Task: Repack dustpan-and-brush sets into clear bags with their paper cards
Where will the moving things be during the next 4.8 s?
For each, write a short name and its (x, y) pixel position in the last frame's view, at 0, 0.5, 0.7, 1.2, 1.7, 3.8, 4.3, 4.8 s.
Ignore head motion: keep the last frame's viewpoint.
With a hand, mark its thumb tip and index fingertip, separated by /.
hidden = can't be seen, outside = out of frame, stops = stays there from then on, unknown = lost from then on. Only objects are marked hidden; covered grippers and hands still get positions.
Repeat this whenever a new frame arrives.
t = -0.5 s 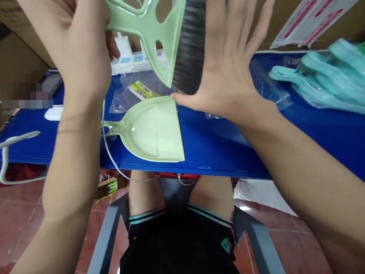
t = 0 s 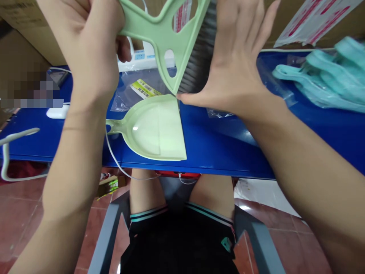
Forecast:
light green hand brush with gray bristles: (182, 42) (183, 43) (183, 44) (188, 48) (189, 44) (188, 51) (187, 52) (187, 54)
left hand: (84, 2)/(104, 37) outside/(115, 45) (126, 21)/(115, 40) (139, 43)/(125, 41) (136, 35)/(122, 6) unknown
right hand: (176, 94)/(206, 5) (182, 90)/outside (185, 90)/outside (194, 89)/outside (200, 87)/outside (213, 73)/outside (199, 75)/(205, 42) (202, 68)/(210, 38)

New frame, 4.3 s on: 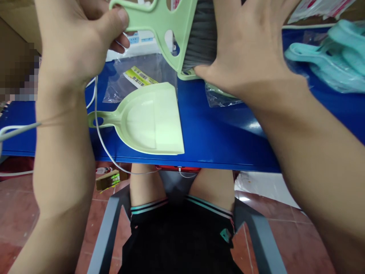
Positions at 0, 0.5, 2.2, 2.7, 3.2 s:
right hand: (197, 55)/(205, 15) (201, 45)/(211, 8) unknown

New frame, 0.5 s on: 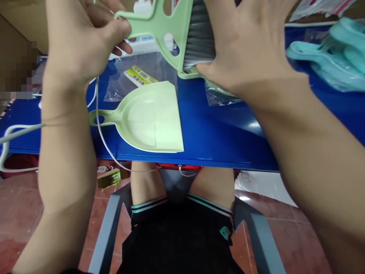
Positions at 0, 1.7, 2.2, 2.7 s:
light green hand brush with gray bristles: (182, 29) hidden (182, 24) (183, 21)

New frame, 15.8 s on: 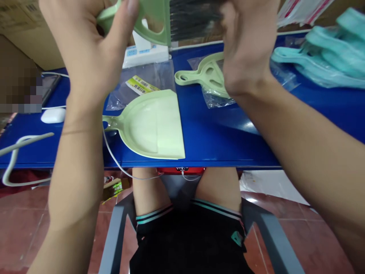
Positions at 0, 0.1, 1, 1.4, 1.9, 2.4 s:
light green hand brush with gray bristles: (165, 15) (157, 12) (161, 5) (163, 9) (165, 16) (165, 23)
left hand: (128, 0)/(130, 26) outside/(125, 37) (133, 0)/(97, 36) (136, 7)/(96, 39) (143, 2)/(132, 43) (135, 1)/(126, 49)

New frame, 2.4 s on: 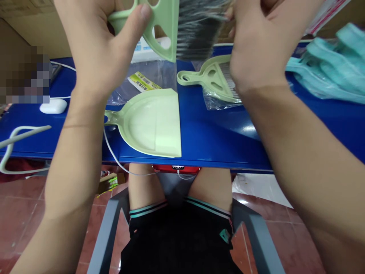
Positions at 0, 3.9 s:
light green hand brush with gray bristles: (172, 21) outside
left hand: outside/(131, 43) (145, 8)/(111, 41)
right hand: outside/(235, 42) outside

